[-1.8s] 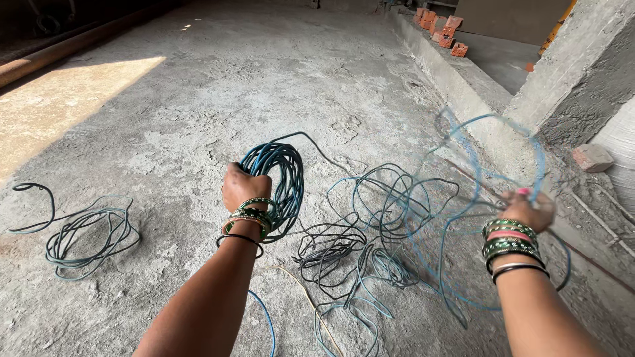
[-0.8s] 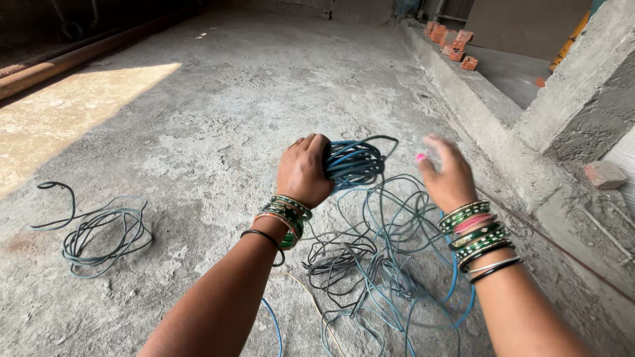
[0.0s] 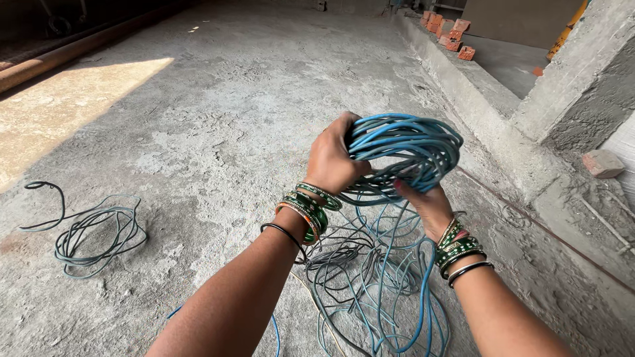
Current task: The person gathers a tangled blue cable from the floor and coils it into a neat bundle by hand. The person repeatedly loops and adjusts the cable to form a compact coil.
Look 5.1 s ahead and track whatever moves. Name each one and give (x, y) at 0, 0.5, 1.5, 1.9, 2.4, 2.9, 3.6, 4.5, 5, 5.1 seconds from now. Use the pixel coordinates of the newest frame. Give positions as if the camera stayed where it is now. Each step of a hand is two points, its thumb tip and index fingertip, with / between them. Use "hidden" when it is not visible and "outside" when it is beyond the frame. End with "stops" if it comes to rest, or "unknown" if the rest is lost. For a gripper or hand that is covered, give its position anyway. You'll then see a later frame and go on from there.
long blue cable coil: (399, 159) (398, 170) (342, 200) (363, 182) (356, 182) (363, 170) (369, 172) (368, 224) (314, 181) (311, 179)
left hand: (368, 166)/(359, 127) (368, 174)/(346, 138) (340, 189)/(336, 172) (336, 171)/(337, 141) (325, 171)/(324, 145) (321, 158)/(321, 143) (328, 170)/(324, 155) (366, 220)/(370, 192) (302, 181)/(292, 161) (301, 177)/(291, 160)
right hand: (396, 183)/(401, 169) (419, 180)/(426, 171) (377, 213)/(398, 173) (405, 223)/(411, 185) (406, 209)/(393, 196) (435, 192)/(390, 175) (406, 189)/(399, 186) (372, 232)/(387, 201) (400, 243)/(398, 231) (397, 208)/(386, 219)

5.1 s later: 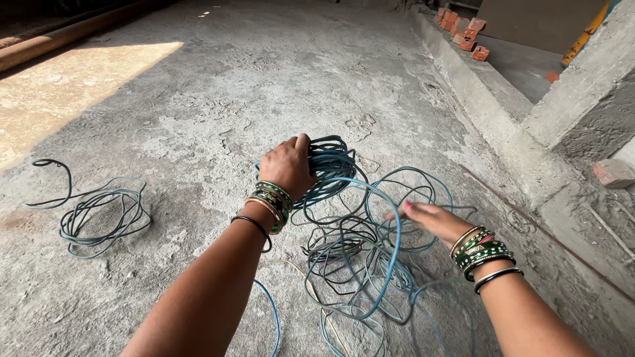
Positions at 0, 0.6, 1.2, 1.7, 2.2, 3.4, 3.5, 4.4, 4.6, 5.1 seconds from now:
long blue cable coil: (320, 172) (307, 169) (308, 163) (363, 183) (370, 206) (384, 157) (386, 161) (364, 210) (361, 229) (340, 223)
left hand: (310, 169)/(301, 151) (295, 160)/(276, 147) (297, 152)/(270, 144) (355, 174)/(336, 153) (370, 198)/(359, 168) (364, 139)/(344, 130) (366, 144)/(347, 135) (375, 182)/(416, 156) (371, 192)/(382, 174) (335, 178)/(337, 170)
right hand: (406, 206)/(393, 216) (437, 189)/(429, 188) (454, 214)/(448, 227) (400, 177)/(416, 178) (448, 180)/(421, 177) (403, 176)/(400, 167) (408, 178)/(406, 171) (387, 207)/(394, 180) (372, 223)/(384, 191) (409, 211)/(399, 201)

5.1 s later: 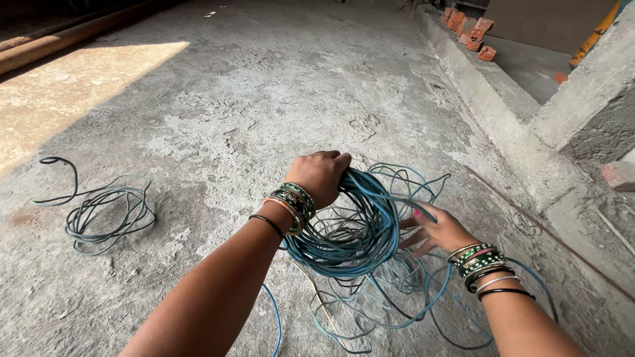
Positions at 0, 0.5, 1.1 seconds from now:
long blue cable coil: (343, 222) (386, 182) (354, 142)
left hand: (339, 177)/(341, 169) (348, 165)/(335, 142) (321, 148)/(290, 136)
right hand: (413, 211)/(403, 201) (449, 195)/(419, 192) (438, 186)/(384, 197)

